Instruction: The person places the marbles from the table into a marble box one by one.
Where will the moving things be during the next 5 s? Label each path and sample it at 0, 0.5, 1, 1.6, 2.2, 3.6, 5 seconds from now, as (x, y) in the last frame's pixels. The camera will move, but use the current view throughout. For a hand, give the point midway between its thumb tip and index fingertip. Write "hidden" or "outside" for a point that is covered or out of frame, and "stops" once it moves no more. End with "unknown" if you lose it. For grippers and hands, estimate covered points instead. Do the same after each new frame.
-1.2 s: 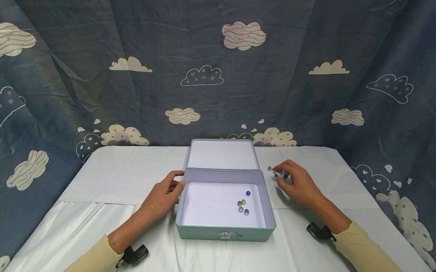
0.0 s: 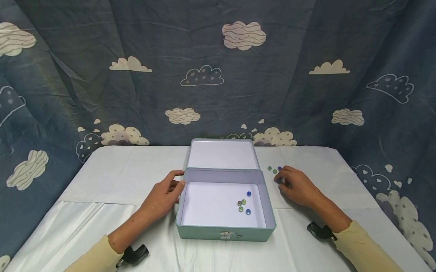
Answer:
light blue glass marble: (279, 182) (279, 183) (278, 183) (273, 184) (268, 190) (253, 203) (252, 201)
right hand: (282, 182) (283, 185) (280, 185) (276, 185) (269, 192) (258, 207) (282, 171)

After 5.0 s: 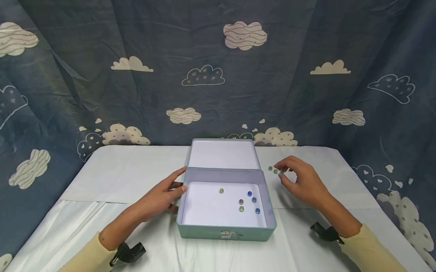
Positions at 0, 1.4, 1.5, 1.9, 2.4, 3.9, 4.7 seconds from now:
blue glass marble: (282, 172) (282, 172) (278, 175) (280, 181) (280, 183) (264, 186) (257, 196)
right hand: (283, 171) (287, 174) (286, 175) (284, 181) (284, 183) (268, 186) (264, 191)

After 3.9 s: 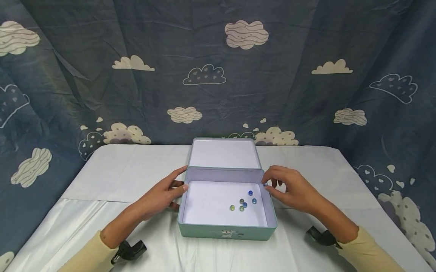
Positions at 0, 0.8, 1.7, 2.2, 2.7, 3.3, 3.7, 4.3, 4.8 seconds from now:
blue glass marble: (266, 185) (258, 196) (225, 200) stops
red glass marble: hidden (286, 169) (286, 169) (286, 169) (286, 169) (286, 171) (289, 178) (285, 178) (277, 179)
right hand: (269, 185) (265, 191) (278, 174) (285, 170) (291, 169) (291, 174) (293, 179) (288, 178) (280, 179)

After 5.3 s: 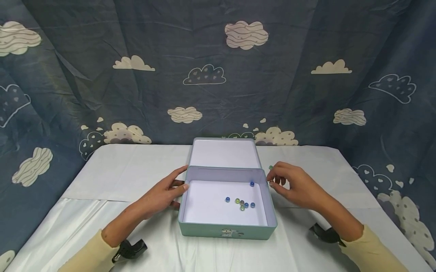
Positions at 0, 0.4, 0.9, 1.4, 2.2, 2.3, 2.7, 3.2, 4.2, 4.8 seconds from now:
red glass marble: (271, 183) (265, 190) (261, 195) (254, 215) stops
right hand: (274, 183) (267, 192) (265, 198) (265, 198) (279, 175) (280, 174) (286, 169) (287, 166) (287, 172) (283, 169)

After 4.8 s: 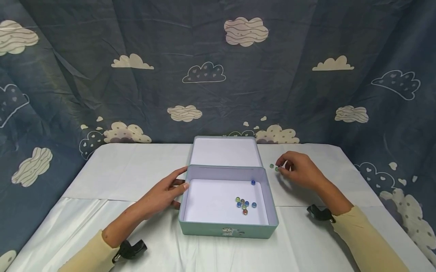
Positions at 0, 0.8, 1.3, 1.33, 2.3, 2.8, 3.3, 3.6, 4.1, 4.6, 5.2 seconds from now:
dark blue glass marble: (277, 169) (270, 173) (257, 187) (256, 189) (247, 216) stops
right hand: (284, 167) (274, 172) (262, 189) (261, 191) (254, 207) (259, 193) (271, 170) (280, 163) (283, 168) (283, 175) (282, 172)

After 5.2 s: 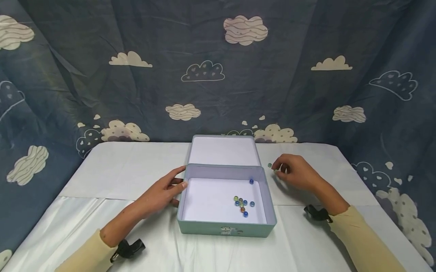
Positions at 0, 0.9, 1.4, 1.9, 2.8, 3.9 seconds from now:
green glass marble: (276, 172) (268, 175) (260, 185) (252, 193) (245, 203) (209, 212)
right hand: (280, 171) (272, 175) (264, 187) (257, 195) (253, 203) (276, 165)

